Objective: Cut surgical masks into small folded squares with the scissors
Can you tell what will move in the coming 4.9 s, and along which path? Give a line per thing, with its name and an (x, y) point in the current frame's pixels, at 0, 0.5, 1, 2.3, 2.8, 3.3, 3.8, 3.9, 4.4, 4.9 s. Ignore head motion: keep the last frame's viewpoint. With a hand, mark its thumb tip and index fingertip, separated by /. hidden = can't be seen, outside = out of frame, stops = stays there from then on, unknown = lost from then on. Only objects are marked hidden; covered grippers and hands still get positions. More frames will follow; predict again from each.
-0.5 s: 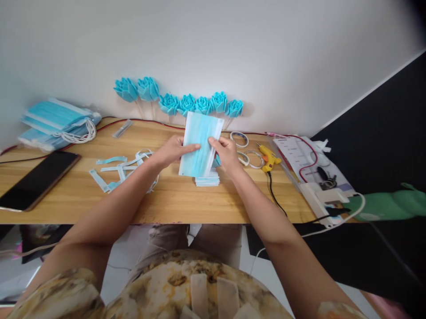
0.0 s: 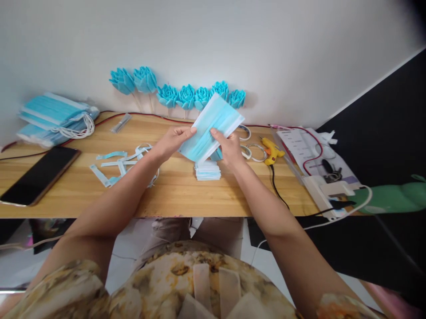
long blue mask with white borders: (212, 129) (210, 117) (204, 118) (172, 153) stops
square blue mask piece: (216, 153) (216, 153) (216, 153) (216, 153) (216, 153) (216, 153) (214, 145) (216, 142) (206, 125) (206, 132)
left hand: (199, 128)/(196, 141) (190, 122)/(186, 129) (180, 112)/(178, 121) (75, 149)/(84, 144) (90, 145)/(93, 138) (155, 152)/(161, 147) (189, 143)/(191, 135) (194, 135)/(194, 129) (203, 125)/(205, 126) (200, 125)/(198, 129)
right hand: (211, 128)/(211, 132) (225, 120)/(225, 122) (226, 118)/(226, 130) (178, 135)/(176, 128) unknown

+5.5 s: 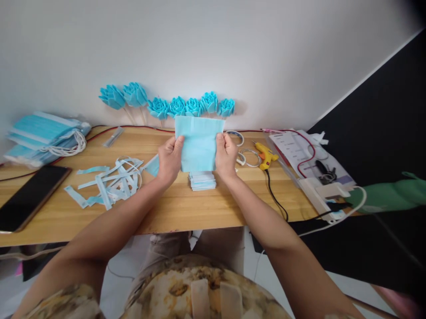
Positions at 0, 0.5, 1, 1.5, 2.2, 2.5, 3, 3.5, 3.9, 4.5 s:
square blue mask piece: (199, 144) (198, 143) (198, 146) (196, 147) (196, 147) (193, 148) (188, 142) stops
left hand: (183, 135)/(183, 147) (184, 134)/(184, 144) (186, 136)/(188, 139) (185, 134)/(184, 144) (185, 134)/(183, 142) (181, 130)/(180, 139) (174, 127)/(179, 133) (179, 138)/(178, 135) (183, 137)/(181, 132) (180, 138)/(170, 115)
right hand: (218, 132)/(219, 147) (217, 132)/(216, 145) (213, 134)/(218, 150) (215, 134)/(217, 149) (207, 137)/(211, 149) (206, 138)/(208, 149) (202, 142)/(202, 146) (207, 139)/(206, 139) (209, 138)/(207, 138) (205, 141)/(207, 129)

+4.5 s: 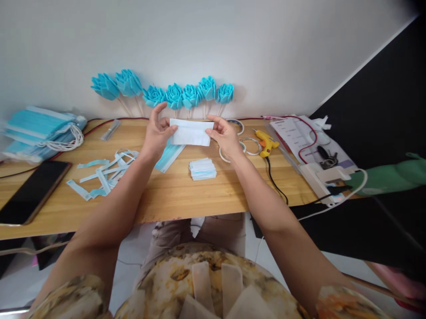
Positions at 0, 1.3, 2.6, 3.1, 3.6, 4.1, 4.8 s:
square blue mask piece: (191, 133) (197, 141) (196, 135) stops
right hand: (204, 129)/(206, 117) (209, 123)/(212, 135) (210, 123)/(215, 111) (213, 118)/(211, 114) (205, 130)/(206, 125) (207, 130)/(205, 125) (212, 123)/(211, 125)

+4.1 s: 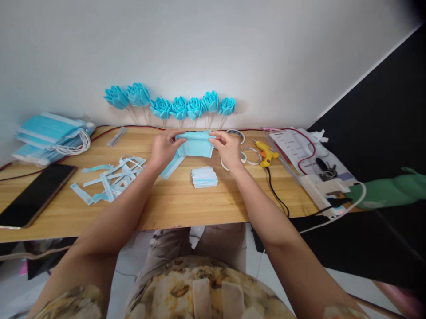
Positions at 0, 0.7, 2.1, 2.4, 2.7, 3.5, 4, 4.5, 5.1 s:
square blue mask piece: (195, 144) (197, 142) (198, 141) (198, 142) (193, 142) (191, 141) (194, 150) (201, 126) (203, 131)
left hand: (184, 139)/(185, 132) (189, 133)/(181, 138) (186, 136)/(180, 136) (187, 134)/(178, 136) (181, 128)/(174, 133) (187, 130)/(187, 130) (197, 141)/(196, 142) (194, 138)/(189, 143) (200, 146)/(192, 150)
right hand: (209, 139)/(208, 135) (214, 133)/(214, 135) (215, 132)/(212, 128) (213, 134)/(211, 130) (208, 136)/(208, 142) (192, 132)/(196, 136) (190, 138)/(191, 132) (206, 103)/(210, 111) (205, 107)/(208, 112)

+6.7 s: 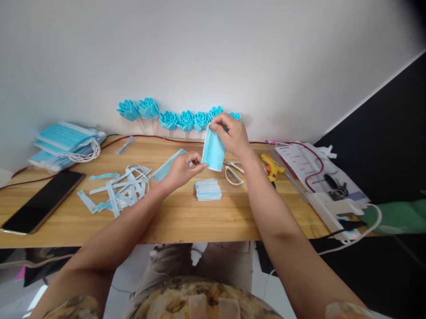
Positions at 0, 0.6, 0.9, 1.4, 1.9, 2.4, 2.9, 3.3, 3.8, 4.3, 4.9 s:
square blue mask piece: (214, 148) (206, 149) (197, 159) (180, 141) (177, 149) (180, 149) (181, 148) (196, 160) (203, 141) (206, 139) (209, 142)
left hand: (208, 164)/(198, 168) (195, 147)/(196, 146) (197, 151)/(193, 151) (177, 135)/(177, 135) (168, 132)/(171, 138) (172, 133)/(174, 140) (175, 134)/(177, 137) (196, 148)/(193, 153) (194, 146)/(188, 155) (198, 149)/(191, 156) (201, 156)/(193, 158)
right hand: (209, 124)/(210, 129) (202, 130)/(203, 135) (186, 144)/(186, 147) (187, 154)/(184, 144) (183, 168)/(192, 173) (189, 140)/(190, 156) (201, 130)/(198, 142) (190, 137)/(193, 143) (214, 117)/(215, 127) stops

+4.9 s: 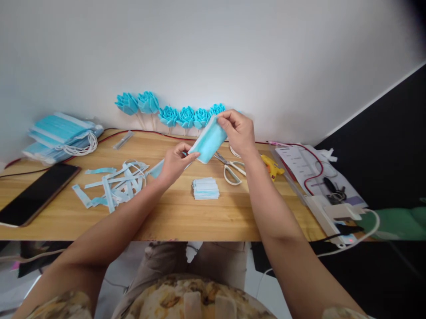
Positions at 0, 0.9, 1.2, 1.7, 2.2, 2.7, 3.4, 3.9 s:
square blue mask piece: (208, 140) (196, 150) (188, 153) (177, 137) (171, 143) (178, 149) (188, 154) (199, 147)
left hand: (200, 154)/(192, 156) (192, 141)/(192, 139) (189, 139)/(186, 142) (164, 125)/(170, 132) (160, 125)/(163, 135) (170, 131)/(170, 138) (182, 137)/(180, 147) (201, 150)/(193, 156)
right hand: (217, 117)/(215, 122) (198, 131)/(198, 135) (187, 138)/(188, 133) (181, 155)/(190, 158) (172, 151)/(175, 153) (183, 134)/(185, 141) (192, 128)/(195, 139) (201, 125)/(203, 132)

